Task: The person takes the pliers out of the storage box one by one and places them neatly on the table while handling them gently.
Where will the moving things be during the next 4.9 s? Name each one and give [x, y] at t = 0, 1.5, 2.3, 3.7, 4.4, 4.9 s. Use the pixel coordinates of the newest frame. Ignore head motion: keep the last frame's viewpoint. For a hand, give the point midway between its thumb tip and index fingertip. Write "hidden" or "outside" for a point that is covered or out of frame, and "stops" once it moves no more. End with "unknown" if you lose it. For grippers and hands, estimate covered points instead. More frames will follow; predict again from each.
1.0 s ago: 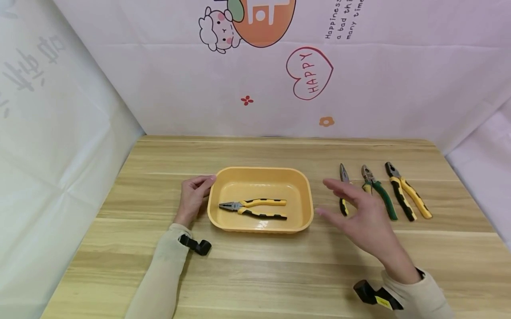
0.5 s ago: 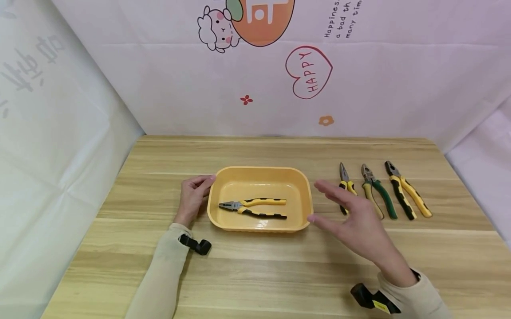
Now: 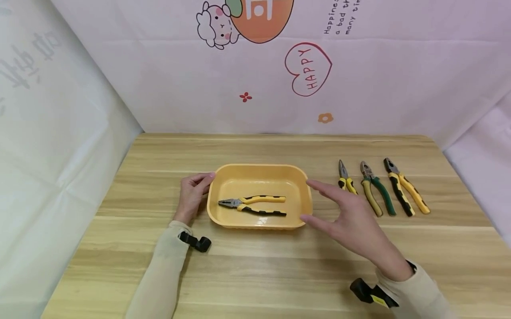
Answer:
right hand: [310, 199] [266, 199] [261, 203] [261, 208] [261, 203] [262, 201]

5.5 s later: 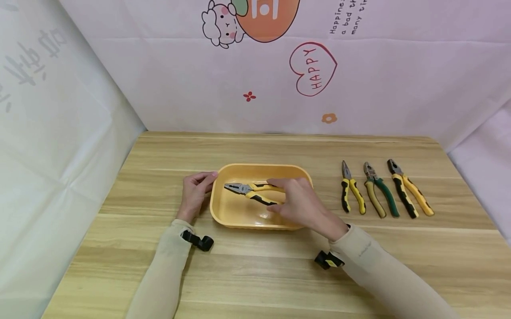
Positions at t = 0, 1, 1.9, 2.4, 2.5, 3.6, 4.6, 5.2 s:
yellow and black combination pliers: [259, 192] [272, 187] [303, 173] [319, 166] [322, 167] [331, 167] [322, 175] [320, 180]
right hand: [271, 195] [286, 192] [313, 181] [331, 176] [334, 176] [340, 175] [329, 188] [326, 190]

